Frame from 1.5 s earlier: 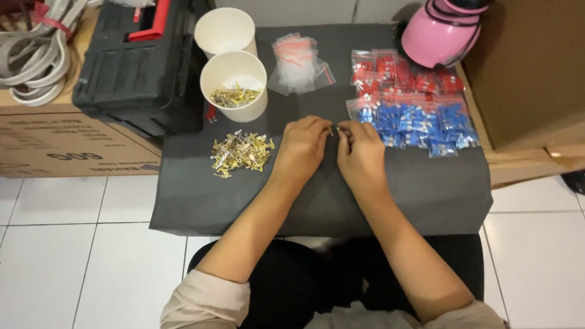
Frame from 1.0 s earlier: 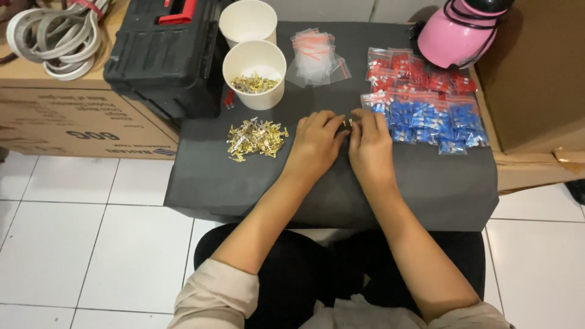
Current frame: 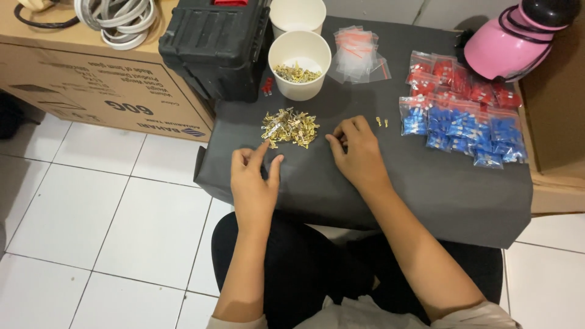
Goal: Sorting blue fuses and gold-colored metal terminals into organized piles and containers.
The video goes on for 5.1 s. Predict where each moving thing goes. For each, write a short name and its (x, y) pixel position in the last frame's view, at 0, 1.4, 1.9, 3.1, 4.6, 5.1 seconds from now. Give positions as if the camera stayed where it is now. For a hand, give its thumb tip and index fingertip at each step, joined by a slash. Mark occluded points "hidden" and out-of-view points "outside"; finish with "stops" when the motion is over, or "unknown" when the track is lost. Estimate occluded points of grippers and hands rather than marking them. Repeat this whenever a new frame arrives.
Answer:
gold metal terminal: (272, 144) (269, 159) hidden (383, 132) stops
gold metal terminal: hidden (332, 142) (379, 147) (388, 131) stops
gold metal terminal: hidden hidden hidden hidden (273, 155) (307, 162)
gold metal terminal: hidden hidden hidden hidden (277, 146) (320, 156)
left hand: (279, 157)/(265, 146) (268, 164)/(269, 161) (332, 170)/(332, 168) (385, 138)/(383, 141) (275, 160)/(267, 156) (309, 169)/(303, 161)
right hand: (329, 137)/(336, 136) (339, 143)/(336, 142) (386, 150)/(391, 153) (395, 138)/(398, 140) (288, 161)/(280, 153) (327, 168)/(325, 163)

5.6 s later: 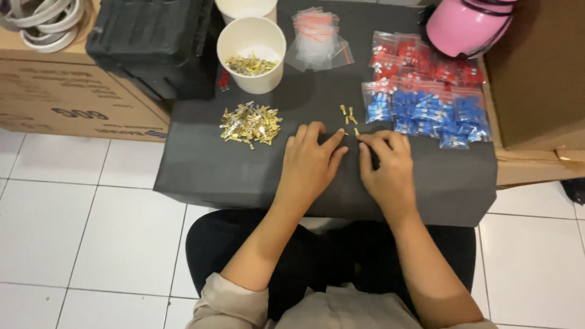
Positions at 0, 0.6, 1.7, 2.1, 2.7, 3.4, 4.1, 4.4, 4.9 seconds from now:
gold metal terminal: hidden hidden (249, 145) (246, 146) (261, 153) (345, 137) (351, 136) (346, 135) (346, 135)
gold metal terminal: hidden hidden hidden (276, 120) (292, 131) (356, 134) stops
left hand: (346, 150)/(340, 134) (346, 142)/(347, 130) (259, 157)/(240, 152) (250, 150)/(241, 151) (261, 161)/(260, 166) (344, 145)/(340, 147) (353, 142)/(347, 138) (328, 154)/(326, 145) (238, 158)/(229, 142)
right hand: (363, 143)/(359, 140) (371, 143)/(364, 135) (318, 156)/(299, 139) (292, 135)/(281, 123) (300, 145)/(295, 134) (364, 150)/(361, 137) (362, 151)/(361, 132) (362, 153)/(356, 127) (266, 168)/(243, 149)

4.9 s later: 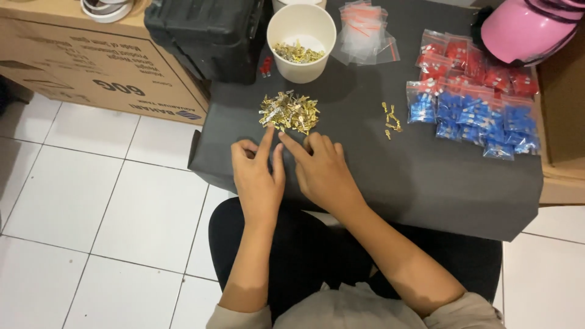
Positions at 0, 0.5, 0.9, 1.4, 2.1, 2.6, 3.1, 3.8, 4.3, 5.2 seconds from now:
gold metal terminal: (271, 125) (275, 135) (284, 142) (301, 143) (392, 135) (390, 133) (390, 124) hidden hidden hidden
gold metal terminal: (281, 132) (288, 133) (291, 138) (336, 136) (401, 133) (413, 128) (403, 124) hidden hidden hidden
left hand: (279, 145)/(272, 128) (277, 147)/(273, 135) (286, 153)/(283, 143) (306, 161)/(303, 147) (397, 161)/(392, 140) (392, 162)/(389, 140) (394, 151)/(390, 127) (387, 148)/(369, 127) (383, 146)/(368, 120) (386, 143)/(370, 119)
right hand: (303, 158)/(283, 137) (298, 157)/(293, 137) (301, 158)/(294, 140) (321, 170)/(316, 150) (398, 161)/(398, 136) (404, 156)/(415, 131) (402, 154)/(407, 123) (403, 156)/(413, 133) (406, 173)/(410, 149) (403, 165)/(408, 142)

